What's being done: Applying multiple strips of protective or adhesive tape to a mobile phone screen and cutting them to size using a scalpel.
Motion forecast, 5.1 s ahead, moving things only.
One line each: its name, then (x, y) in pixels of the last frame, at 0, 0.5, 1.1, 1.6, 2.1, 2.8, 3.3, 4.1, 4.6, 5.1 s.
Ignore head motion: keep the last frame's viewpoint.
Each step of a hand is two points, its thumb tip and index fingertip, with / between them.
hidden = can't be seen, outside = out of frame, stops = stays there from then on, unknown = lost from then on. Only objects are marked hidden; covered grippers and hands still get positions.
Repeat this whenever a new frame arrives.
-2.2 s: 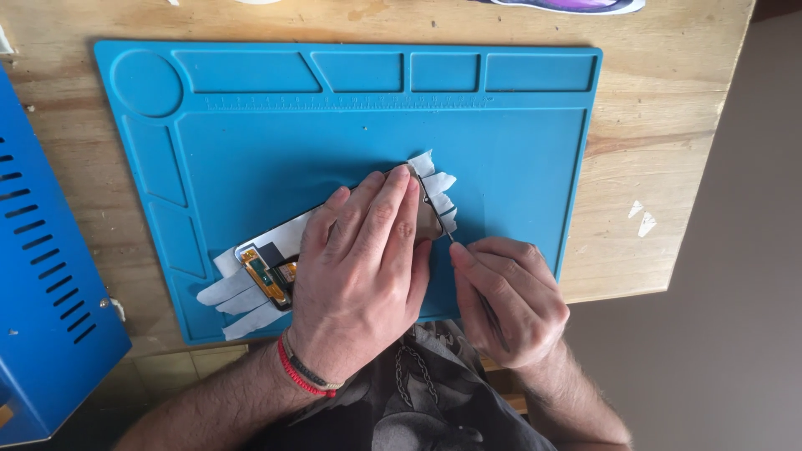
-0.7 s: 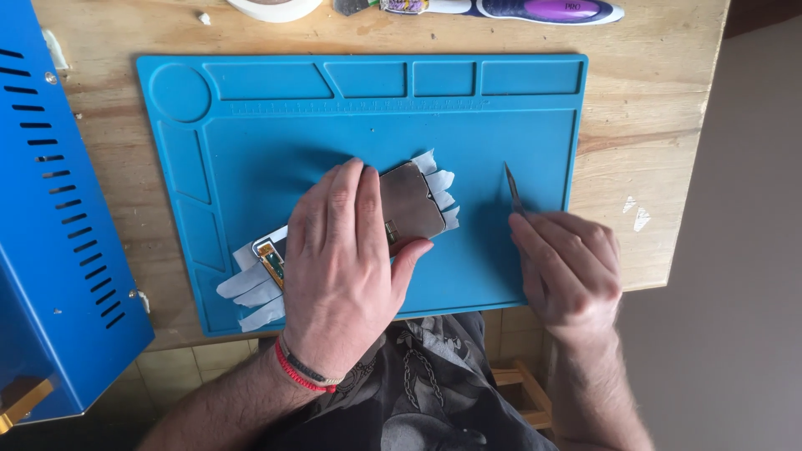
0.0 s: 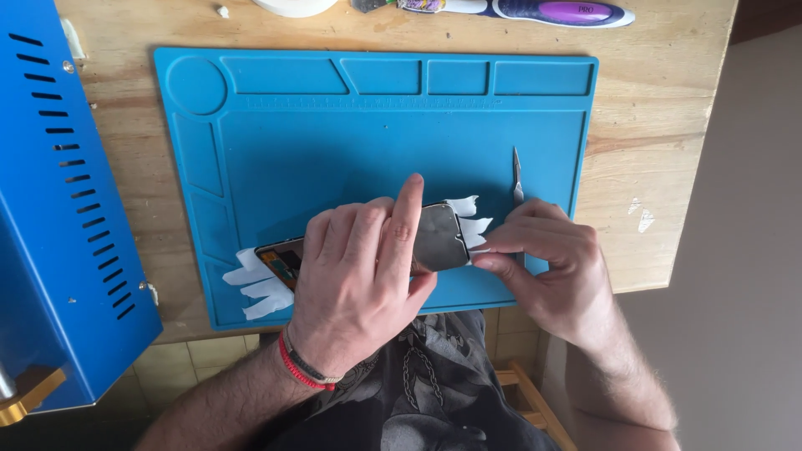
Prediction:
phone screen covered with masking tape: (363, 251) (369, 290) (368, 324) (353, 254) (348, 262) (281, 301) (307, 282) (299, 222) (309, 245) (322, 236)
metal scalpel: (519, 207) (519, 207) (519, 207) (519, 207) (519, 207) (519, 207) (516, 222) (602, 275) (490, 254) (521, 223)
small folded masking tape scrap: (472, 229) (469, 250) (493, 262) (566, 178) (564, 216) hidden hidden (567, 217) stops
crumpled bunch of masking tape offcuts: (258, 284) (254, 312) (252, 324) (239, 281) (234, 287) (507, 277) (491, 282) (430, 221) (427, 216) (442, 196)
left hand: (421, 255)/(416, 181) (415, 317)/(412, 235) (412, 352)/(427, 269) (420, 276)/(416, 180) (422, 282)/(412, 184) (354, 419)/(279, 205) (192, 291)/(263, 242) (240, 252)/(242, 213) (263, 283)/(260, 312) (292, 303)/(275, 285)
right hand: (476, 255)/(481, 250) (499, 251)/(483, 262) (498, 229)/(478, 244) (602, 161)/(573, 179) (647, 215)/(572, 205) (548, 208)/(518, 220) (519, 223)/(540, 241) (614, 261)/(614, 259) (425, 259)/(480, 290) (469, 227)/(502, 265)

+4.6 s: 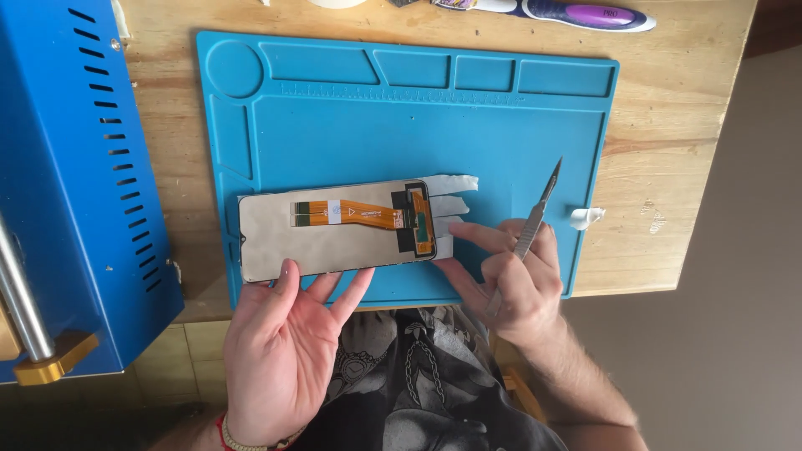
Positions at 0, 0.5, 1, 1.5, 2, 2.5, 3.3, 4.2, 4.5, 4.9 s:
phone screen covered with masking tape: (337, 231) (349, 222) (361, 226) (354, 229) (355, 224) (356, 226) (356, 229) (358, 227) (358, 228) (356, 240)
metal scalpel: (526, 238) (557, 209) (578, 223) (464, 228) (461, 231) (466, 243) (479, 277) (486, 304) (544, 285) (513, 217)
crumpled bunch of masking tape offcuts: (450, 209) (464, 191) (466, 183) (466, 183) (466, 183) (466, 183) (466, 183) (466, 183) (466, 183) (467, 191)
left hand: (288, 266)/(285, 294) (316, 288)/(299, 269) (386, 369)/(392, 357) (440, 231)/(425, 173) (439, 229)/(424, 169) (440, 229)/(424, 171) (441, 229)/(425, 171) (446, 231)/(425, 172) (451, 240)/(397, 166) (453, 247)/(401, 190)
right hand: (443, 252)/(498, 283) (489, 222)/(520, 259) (619, 267)/(586, 212) (473, 230)/(473, 224) (467, 231)/(466, 229) (469, 250)/(469, 247) (476, 275)/(477, 273) (483, 308)/(486, 310) (536, 281)/(542, 280) (551, 232)/(554, 214)

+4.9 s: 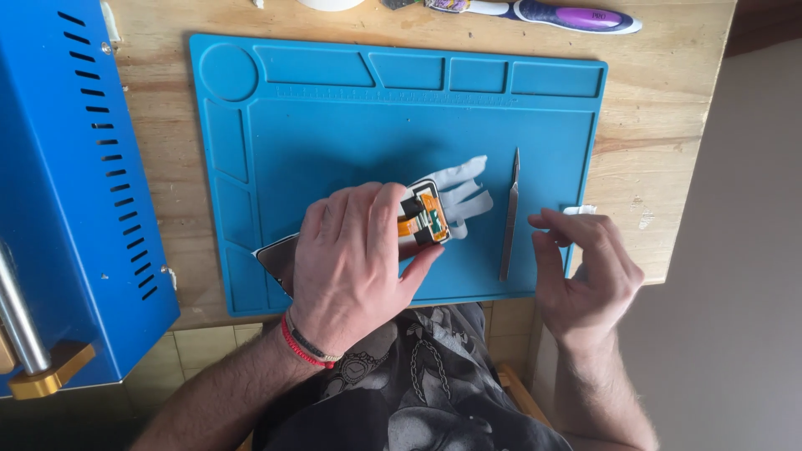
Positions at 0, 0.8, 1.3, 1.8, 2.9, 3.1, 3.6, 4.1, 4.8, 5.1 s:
phone screen covered with masking tape: (355, 242) (359, 288) (352, 314) (351, 337) (353, 227) stops
crumpled bunch of masking tape offcuts: (462, 192) (502, 259) (607, 203) (609, 235) (449, 326) (456, 328) (444, 331) (449, 337) (472, 335) (458, 337)
left hand: (450, 247)/(398, 192) (432, 316)/(412, 242) (431, 358)/(414, 269) (424, 387)/(421, 291) (442, 298)/(435, 296) (464, 323)/(427, 312) (440, 314)/(429, 348) (456, 340)/(442, 346) (466, 345)/(461, 343) (467, 342)/(462, 313)
right hand: (544, 230)/(547, 213) (486, 285)/(470, 232) (570, 197)/(569, 202) (572, 199)/(578, 217) (459, 339)/(466, 313) (450, 341)/(477, 329) (425, 351)/(443, 346) (439, 360)/(474, 305) (482, 347)/(476, 328) (462, 333)/(479, 339)

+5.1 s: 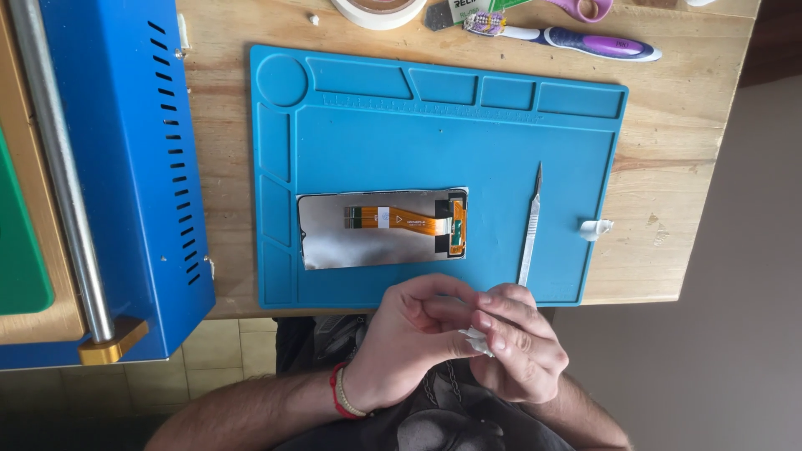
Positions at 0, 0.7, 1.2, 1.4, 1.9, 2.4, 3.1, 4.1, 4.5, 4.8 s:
phone screen covered with masking tape: (382, 228) (382, 228) (382, 228) (382, 228) (382, 228) (382, 228) (380, 231) (345, 214) (376, 220) (380, 226)
metal scalpel: (531, 225) (531, 225) (531, 225) (531, 225) (531, 225) (531, 225) (531, 225) (531, 225) (542, 233) (555, 259)
crumpled bunch of masking tape offcuts: (477, 340) (490, 349) (460, 321) (474, 307) (477, 330) hidden hidden (628, 225) stops
left hand: (488, 344)/(482, 317) (492, 340)/(475, 343) (471, 328)/(489, 334) (467, 363)/(508, 332) (415, 303)/(488, 311) (435, 314)/(411, 249) (396, 265)/(354, 192) (379, 285)/(385, 277) (448, 363)/(424, 284) (423, 234)/(361, 135)
right hand: (482, 336)/(501, 340) (515, 348)/(534, 323) (474, 351)/(474, 332) (473, 327)/(481, 328) (462, 334)/(481, 332) (548, 307)/(536, 297) (677, 240)/(678, 228) (533, 251)/(552, 251) (548, 241)/(552, 246) (562, 254)/(559, 251)

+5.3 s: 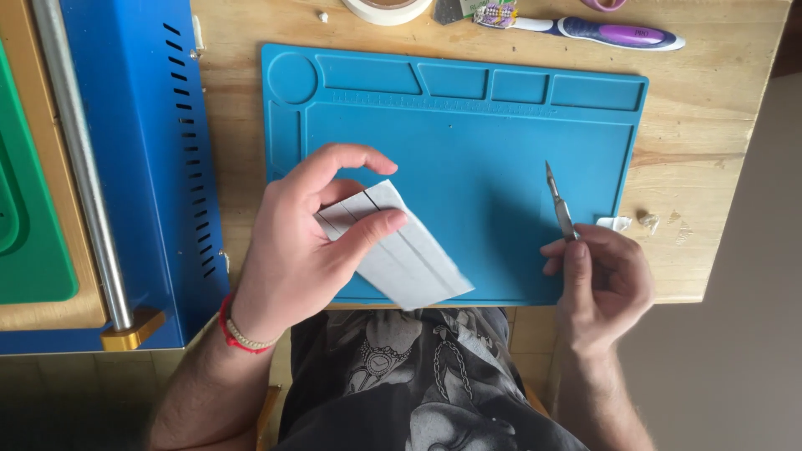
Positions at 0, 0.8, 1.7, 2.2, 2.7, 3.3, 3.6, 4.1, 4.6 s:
phone screen covered with masking tape: (392, 246) (428, 244) (422, 243) (421, 243) (422, 241) (425, 242) (427, 241) (430, 242) (435, 242)
metal scalpel: (569, 233) (619, 260) (456, 233) (459, 233) (469, 242) (490, 259) (504, 269) (525, 286) (552, 301)
left hand: (404, 212)/(385, 180) (423, 220)/(378, 187) (444, 272)/(405, 197) (445, 272)/(405, 197) (446, 273)/(404, 196) (446, 273)/(404, 197) (447, 272)/(403, 196) stops
right hand: (580, 242)/(583, 235) (651, 268)/(628, 257) (443, 227)/(437, 209) (445, 227)/(436, 211) (454, 237)/(446, 224) (473, 249)/(464, 237) (488, 258)/(477, 245) (508, 272)/(496, 261) (531, 287)/(520, 275)

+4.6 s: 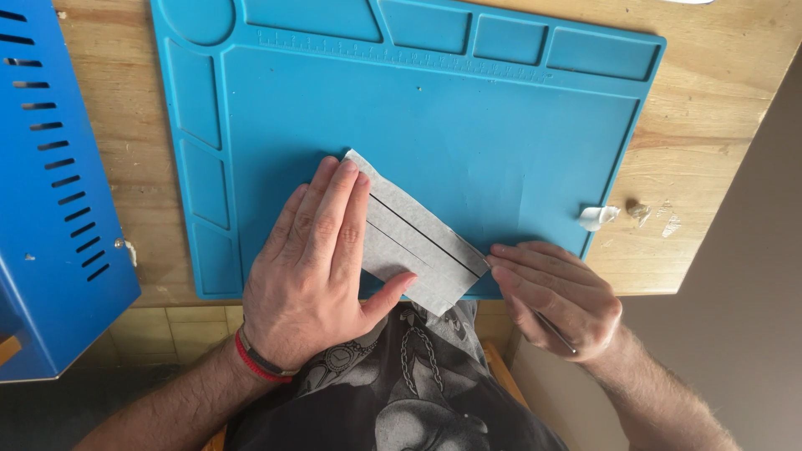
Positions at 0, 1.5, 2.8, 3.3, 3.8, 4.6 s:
phone screen covered with masking tape: (400, 234) (398, 235) (362, 274) (349, 306) (329, 379) (359, 169)
metal scalpel: (531, 308) (545, 328) (520, 241) stops
long thin sliver of masking tape: hidden hidden (406, 248) (341, 138) (345, 67) hidden
left hand: (419, 274)/(363, 178) (415, 267)/(419, 207) (410, 344)/(425, 328) (398, 377)/(377, 372) outside (372, 160)/(228, 35)
right hand: (508, 288)/(497, 274) (532, 318)/(521, 304) (459, 326)/(454, 322) (293, 17)/(313, 40) outside (433, 426)/(416, 428)

